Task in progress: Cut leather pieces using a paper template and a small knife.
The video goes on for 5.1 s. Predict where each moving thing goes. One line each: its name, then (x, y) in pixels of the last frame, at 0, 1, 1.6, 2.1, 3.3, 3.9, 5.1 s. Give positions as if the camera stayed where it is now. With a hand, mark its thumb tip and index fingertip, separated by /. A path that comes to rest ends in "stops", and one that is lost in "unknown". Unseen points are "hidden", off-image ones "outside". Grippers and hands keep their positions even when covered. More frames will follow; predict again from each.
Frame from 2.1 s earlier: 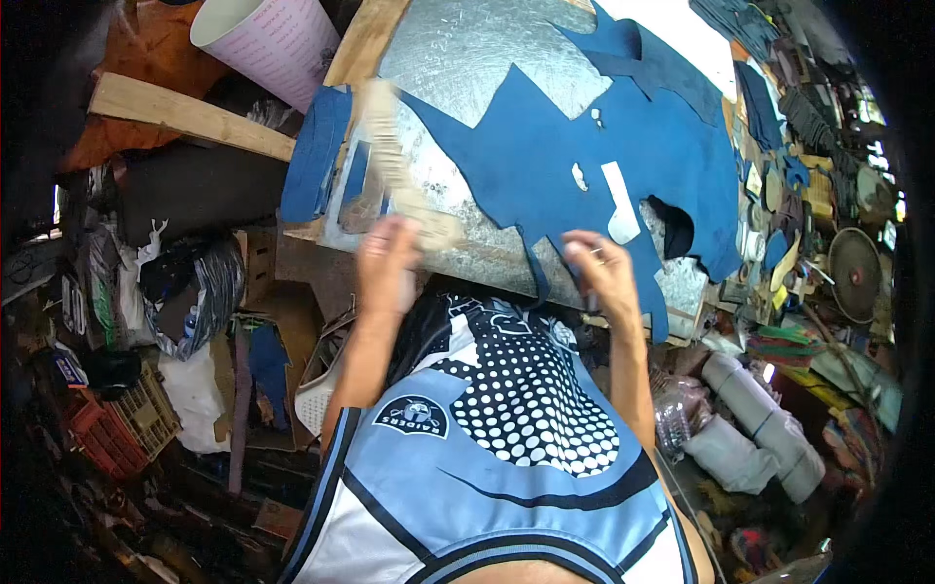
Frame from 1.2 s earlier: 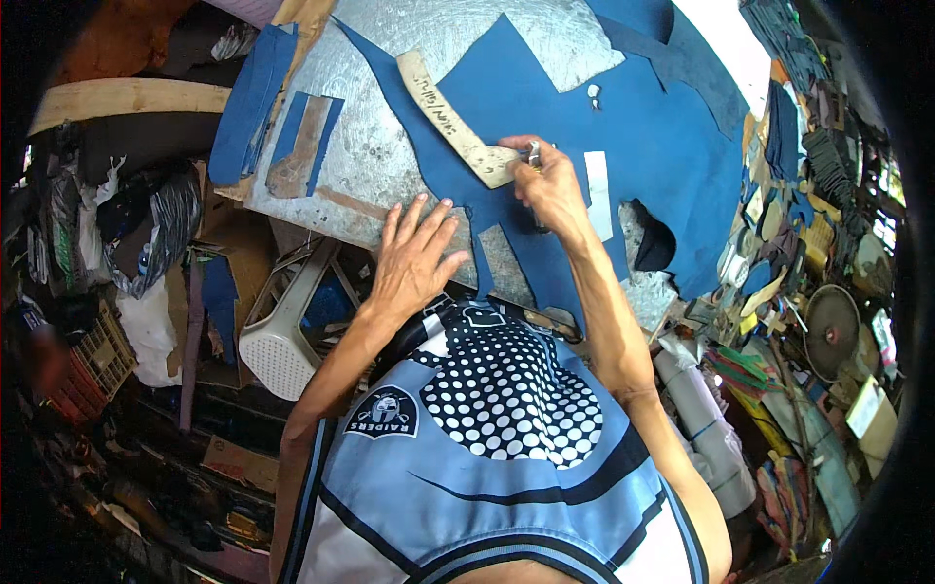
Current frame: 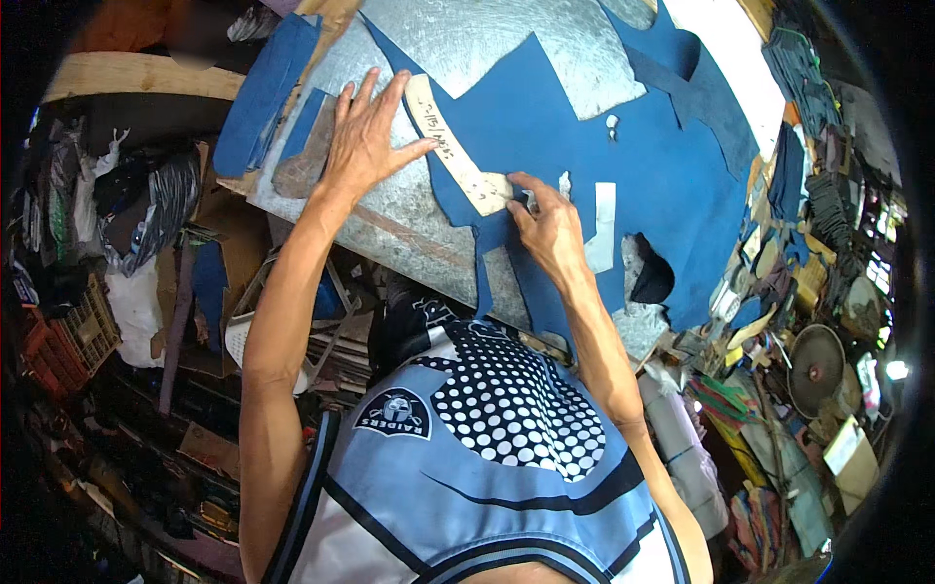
small knife: (529, 204) (529, 205) (529, 201) (527, 197) (507, 223) (428, 105) (432, 106)
right hand: (514, 204)/(516, 174) (514, 204)/(513, 178) (513, 203)/(512, 176) (513, 200)/(513, 174) (509, 228)/(508, 187) (422, 113)/(425, 89) (431, 119)/(435, 100)

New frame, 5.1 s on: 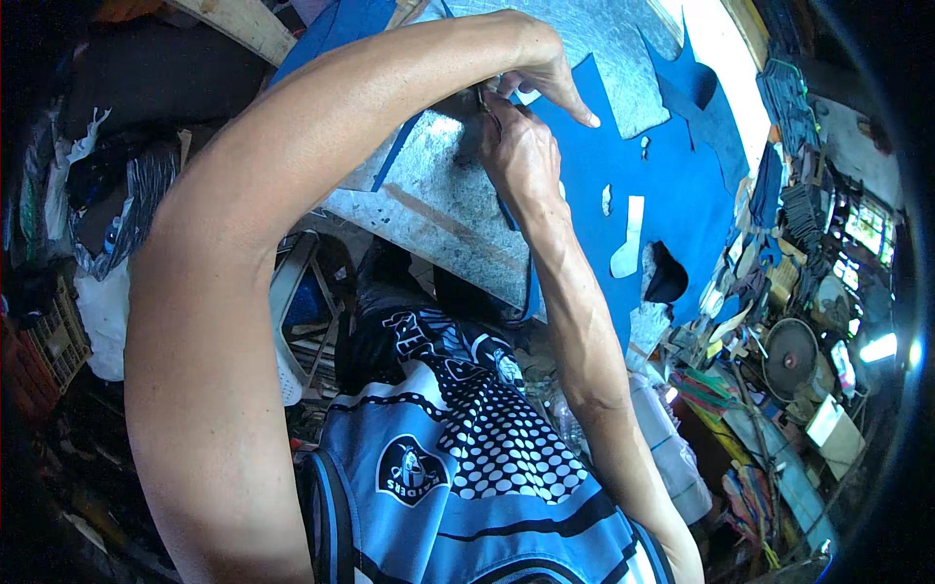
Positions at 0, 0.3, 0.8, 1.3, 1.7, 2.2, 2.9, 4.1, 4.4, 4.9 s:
small knife: (486, 105) (491, 123) (516, 181) (532, 215) (559, 279) (525, 291) (605, 264) (483, 82) (481, 85) (502, 88)
ragged blue leather offcut: (529, 263) (529, 263) (529, 263) (529, 263) (529, 263) (517, 243) (473, 234) stops
left hand: (591, 131)/(548, 88) (536, 116)/(511, 94) (483, 168)/(497, 127) (494, 197)/(502, 156) (485, 197)/(497, 156) (504, 191)/(502, 159) (500, 162)/(497, 143) (488, 174)/(472, 124) (482, 175)/(468, 123) (478, 175)/(463, 125)
right hand: (487, 118)/(488, 99) (496, 140)/(496, 121) (523, 189)/(520, 170) (538, 223)/(532, 207) (561, 288)/(560, 266) (519, 301)/(533, 291) (599, 261)/(591, 245) (494, 85)/(480, 73) (490, 88)/(476, 77) (512, 88)/(496, 77)

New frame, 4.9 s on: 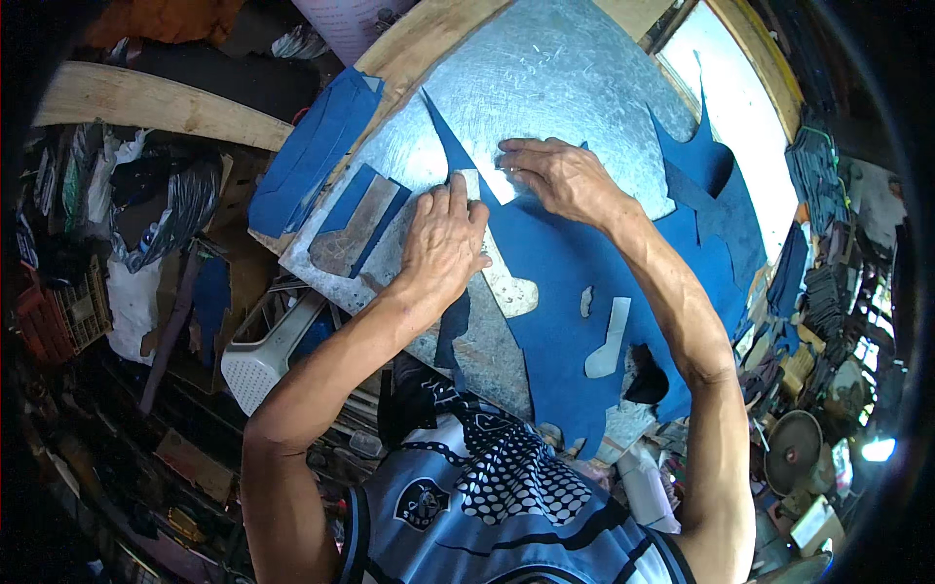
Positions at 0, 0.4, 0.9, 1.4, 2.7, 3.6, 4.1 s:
small knife: (511, 172) (443, 99) (724, 239) outside (618, 312) (489, 186) (491, 201)
ragged blue leather offcut: (453, 324) (453, 324) (443, 273) hidden hidden hidden hidden
pointed blue leather offcut: (451, 146) (458, 150) (625, 282) outside hidden hidden hidden
left hand: (481, 259)/(470, 209) (486, 255)/(475, 205) (504, 285)/(501, 262) (438, 411)/(461, 396) (474, 232)/(467, 197) (470, 221)/(476, 183) (472, 226)/(478, 188)
right hand: (520, 174)/(506, 160) (433, 120)/(446, 103) (664, 208)/(664, 184) outside (610, 331)/(630, 299) (496, 193)/(502, 169) (501, 206)/(500, 184)

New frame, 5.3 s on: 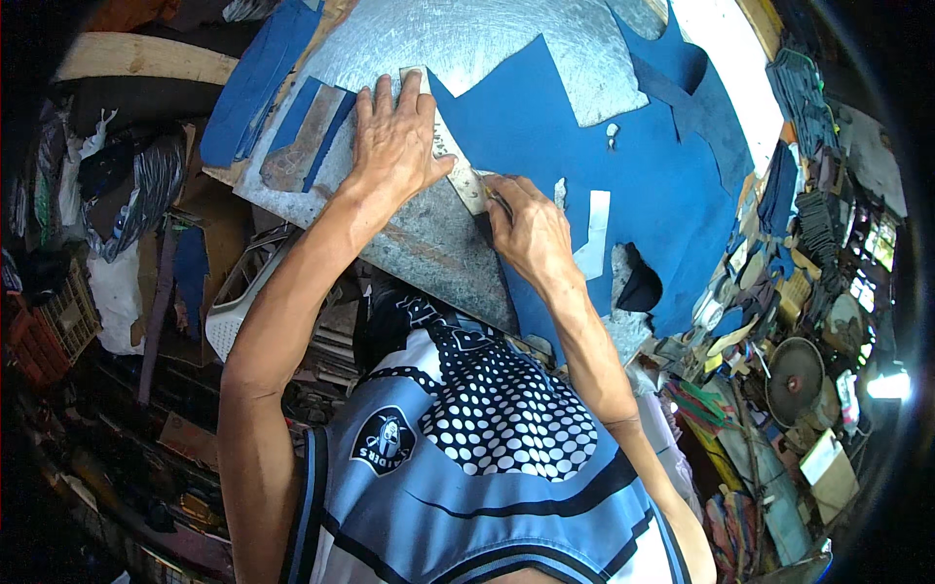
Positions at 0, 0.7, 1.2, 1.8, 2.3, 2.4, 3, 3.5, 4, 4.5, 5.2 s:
cream paper template: (447, 149) (447, 149) (447, 149) (447, 149) (447, 149) (447, 149) (447, 149) (447, 149) (447, 149) (448, 142) (564, 156)
small knife: (492, 194) (504, 182) (516, 185) (508, 210) (505, 211) (505, 213) (496, 235) (483, 226) (460, 256) (494, 187) (538, 226)
left hand: (445, 156)/(419, 102) (446, 165)/(416, 99) (443, 164)/(414, 97) (438, 163)/(408, 96) (448, 185)/(483, 180) (456, 196)/(483, 183) (469, 207)/(485, 189) (473, 206)/(479, 186) (452, 210)/(465, 196) (409, 115)/(422, 72) (432, 79)/(424, 59)
right hand: (499, 204)/(493, 181) (517, 189)/(505, 173) (529, 196)/(516, 178) (514, 219)/(511, 196) (511, 227)/(513, 203) (509, 231)/(512, 207) (497, 245)/(510, 226) (475, 236)/(495, 227) (449, 254)/(478, 248) (479, 200)/(512, 175) (545, 191)/(545, 195)

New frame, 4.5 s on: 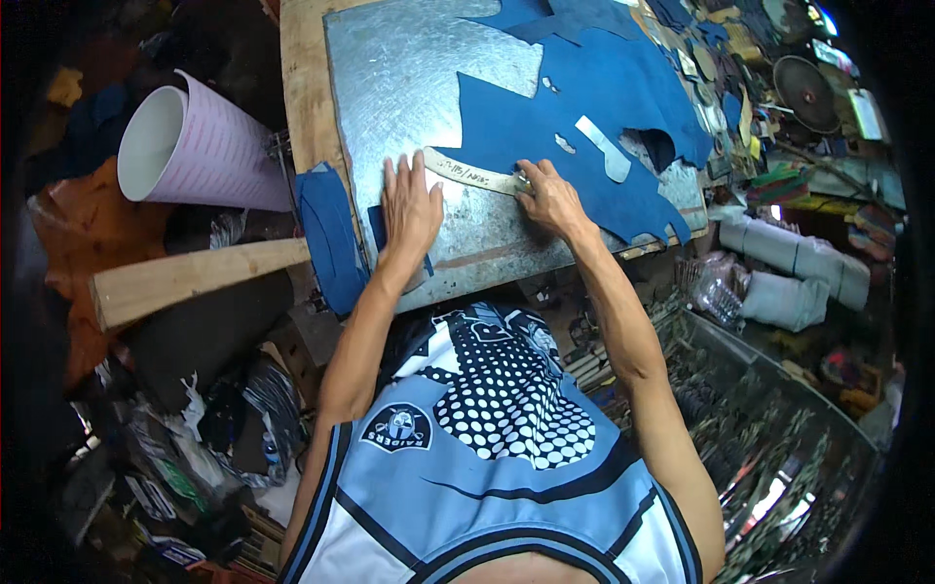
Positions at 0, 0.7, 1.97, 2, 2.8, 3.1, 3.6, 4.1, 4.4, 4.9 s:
cream paper template: (476, 177) (546, 124) (535, 124) (535, 125) (538, 126) (555, 136) stops
small knife: (522, 180) (567, 175) (577, 184) (577, 185) (582, 156) (537, 220) (509, 210) (501, 240) (487, 260) (497, 254)
single curved blue leather piece: hidden (423, 135) (306, 230) (306, 230) hidden hidden hidden hidden hidden hidden
thick stack of blue leather pieces: (330, 238) (330, 238) (330, 238) (330, 238) (302, 232) (328, 225) (444, 227) (429, 211) (424, 214) (423, 221)
left hand: (437, 186)/(417, 156) (430, 153)/(404, 151) (346, 269)/(280, 264) (344, 270)/(279, 263) (308, 264)/(272, 261) (327, 256)/(326, 232) (438, 225)/(445, 218) (436, 201)/(445, 194) (441, 205)/(446, 204) (453, 207)/(461, 210)
right hand: (522, 196)/(522, 163) (548, 152)/(551, 155) (561, 149)/(561, 148) (561, 150)/(561, 149) (565, 147)/(570, 140) (510, 179)/(504, 184) (481, 211)/(490, 220) (479, 253)/(480, 215) (484, 268)/(467, 228) (482, 252)/(478, 224)

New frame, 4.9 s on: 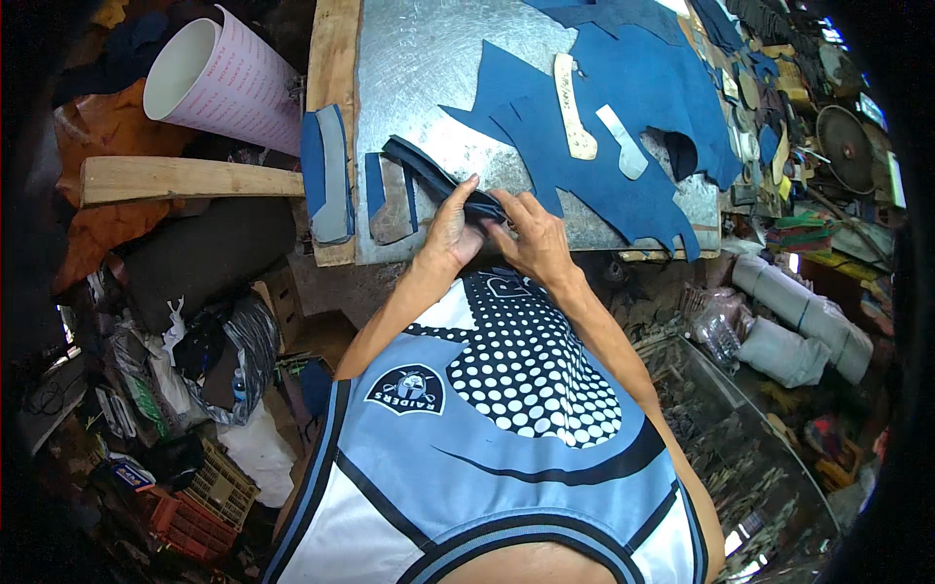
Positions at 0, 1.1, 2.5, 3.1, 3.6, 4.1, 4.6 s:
small knife: (510, 228) (529, 228) (433, 199) (400, 180) (573, 216) (575, 221) (566, 220)
thick stack of blue leather pieces: (441, 182) (461, 181) (363, 141) (357, 141) (348, 136) stops
thin bunch of blue leather pieces: (533, 152) (533, 152) (533, 152) (533, 152) (575, 150) (521, 164) (502, 164)
left hand: (474, 175)/(482, 181) (507, 207)/(517, 189) (346, 54)/(346, 35) (344, 70)/(344, 59) (495, 168)/(498, 152) (550, 161)/(559, 172) (530, 179)/(527, 179)
right hand: (496, 223)/(496, 195) (516, 221)/(536, 199) (398, 183)/(398, 174) (374, 174)/(380, 164) (566, 213)/(583, 199) (557, 222)/(566, 207) (550, 215)/(549, 208)

